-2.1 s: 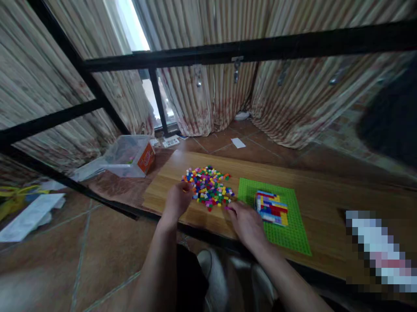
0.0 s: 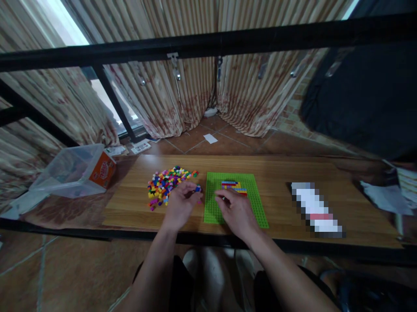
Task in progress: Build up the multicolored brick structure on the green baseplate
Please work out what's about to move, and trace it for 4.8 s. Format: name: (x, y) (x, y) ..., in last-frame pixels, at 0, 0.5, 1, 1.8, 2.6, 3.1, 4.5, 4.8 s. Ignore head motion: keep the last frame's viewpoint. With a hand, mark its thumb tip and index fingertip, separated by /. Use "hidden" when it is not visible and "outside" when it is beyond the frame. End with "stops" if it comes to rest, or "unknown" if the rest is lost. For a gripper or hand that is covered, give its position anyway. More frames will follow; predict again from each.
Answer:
small blue brick: (198, 189) (226, 191) (229, 191) (237, 197) (234, 197) stops
left hand: (202, 194)/(198, 190) (229, 195)/(228, 183) (231, 193)/(231, 181) (217, 193)/(219, 186) (222, 196)/(225, 189) (221, 194)/(226, 188) (222, 196)/(227, 190) (211, 191)/(216, 189)
right hand: (217, 197)/(212, 196) (232, 191)/(224, 191) (233, 194)/(227, 190) (239, 200)/(235, 198) (236, 199)/(232, 191) (237, 187)/(242, 178) (241, 187)/(240, 179) (239, 190)/(240, 181)

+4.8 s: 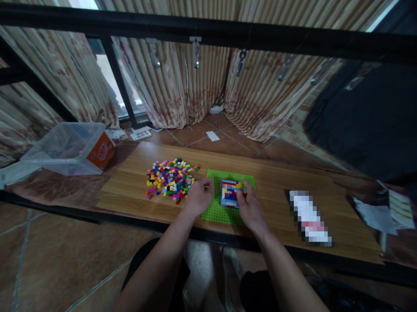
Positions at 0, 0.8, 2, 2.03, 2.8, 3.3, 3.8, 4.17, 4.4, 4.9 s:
small green brick: hidden hidden hidden hidden (183, 187) (218, 192) (222, 191) (215, 191) stops
left hand: (211, 187)/(216, 186) (216, 193)/(220, 191) (160, 194)/(167, 190) (160, 195)/(167, 191) (184, 189)/(187, 191) (218, 197)/(220, 186) (220, 194)/(224, 186) (214, 194)/(219, 189) stops
right hand: (239, 190)/(241, 182) (234, 195)/(239, 182) (242, 188)/(238, 191) (241, 189)/(238, 191) (230, 191)/(225, 191) (223, 194)/(217, 194) (236, 189)/(229, 188) (245, 194)/(239, 196) (240, 196)/(235, 199) (238, 195)/(232, 196)

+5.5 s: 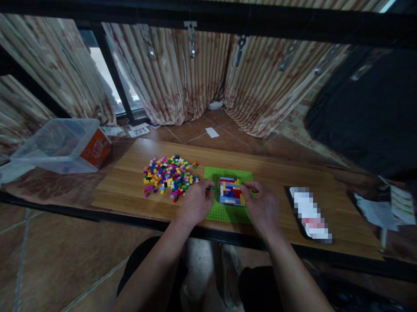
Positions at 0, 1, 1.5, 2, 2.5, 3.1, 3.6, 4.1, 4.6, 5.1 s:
small green brick: (213, 189) (219, 188) (223, 188) (213, 184) (214, 186) (214, 187) (214, 187) (217, 186) (229, 188) (229, 188)
left hand: (210, 191)/(216, 185) (219, 193)/(224, 188) (222, 191)/(226, 188) (211, 188)/(216, 184) (213, 190)/(219, 186) (212, 190)/(218, 186) (212, 191)/(218, 186) (215, 191)/(219, 187) (231, 192)/(229, 190) (227, 192)/(231, 192)
right hand: (243, 186)/(244, 185) (234, 187)/(231, 182) (229, 189)/(222, 189) (235, 191)/(229, 192) (226, 193)/(223, 195) (235, 188)/(233, 187) (226, 189)/(232, 182) (232, 186)/(232, 182) (232, 190)/(229, 191) (232, 190)/(229, 191)

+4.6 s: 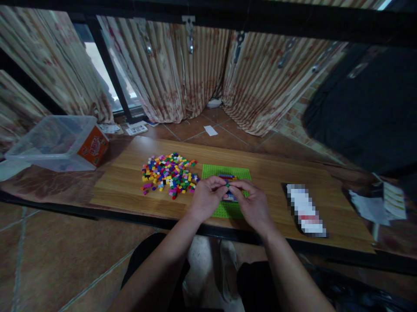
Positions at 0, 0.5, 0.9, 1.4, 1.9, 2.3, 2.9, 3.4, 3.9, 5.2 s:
left hand: (229, 189)/(227, 187) (225, 189)/(229, 189) (216, 189)/(221, 190) (218, 195)/(221, 191) (218, 195)/(221, 191) (218, 194)/(221, 191) (222, 189)/(220, 188) (221, 189)/(220, 188) (223, 190)/(222, 186) (223, 194)/(223, 180)
right hand: (230, 187)/(227, 188) (230, 187)/(227, 188) (231, 189)/(228, 191) (229, 191)/(225, 192) (227, 189)/(223, 193) (230, 189)/(228, 191) (233, 189)/(233, 189) (232, 190)/(232, 189) (237, 182)/(237, 182) (230, 186)/(239, 174)

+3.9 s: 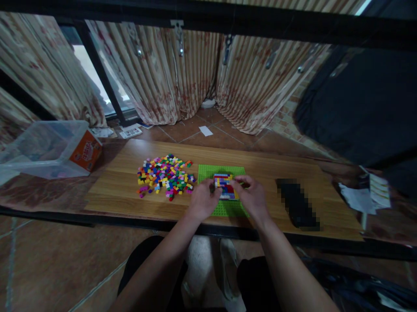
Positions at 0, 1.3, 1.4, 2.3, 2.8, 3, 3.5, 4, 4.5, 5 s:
left hand: (219, 189)/(218, 185) (220, 193)/(219, 179) (219, 190)/(220, 180) (218, 179)/(221, 181) (218, 183)/(220, 186) (218, 183)/(220, 185) (202, 180)/(207, 179) (160, 179)/(161, 175) (160, 177)/(162, 178) (217, 186)/(218, 185)
right hand: (232, 181)/(232, 181) (226, 184)/(234, 172) (228, 182)/(234, 173) (233, 182)/(236, 174) (230, 184)/(235, 175) (230, 184)/(235, 175) (232, 182)/(238, 175) (237, 179)/(241, 174) (237, 179)/(238, 174) (239, 177)/(234, 177)

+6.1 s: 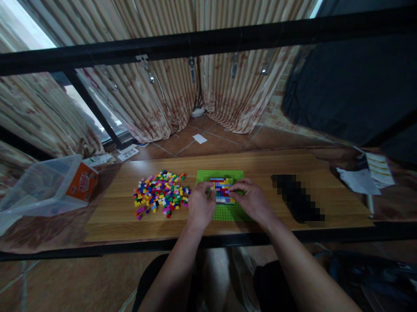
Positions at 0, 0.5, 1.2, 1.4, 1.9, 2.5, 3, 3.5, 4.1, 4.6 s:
small magenta brick: (188, 207) (188, 207) (188, 207) (188, 207) (188, 207) (188, 207) (187, 207) (227, 193) stops
left hand: (213, 191)/(214, 186) (222, 191)/(216, 181) (223, 191)/(217, 180) (222, 191)/(216, 180) (201, 181)/(199, 176) (164, 177)/(163, 178) (168, 179)/(167, 178) (201, 187)/(201, 183) (219, 194)/(215, 185) (223, 194)/(217, 186)
right hand: (230, 192)/(227, 193) (229, 193)/(228, 192) (228, 190)/(231, 190) (229, 191)/(230, 189) (236, 180)/(236, 182) (194, 208)/(190, 208) (189, 207)/(187, 209) (231, 194)/(228, 196) (230, 194)/(228, 197) (233, 191)/(232, 196)

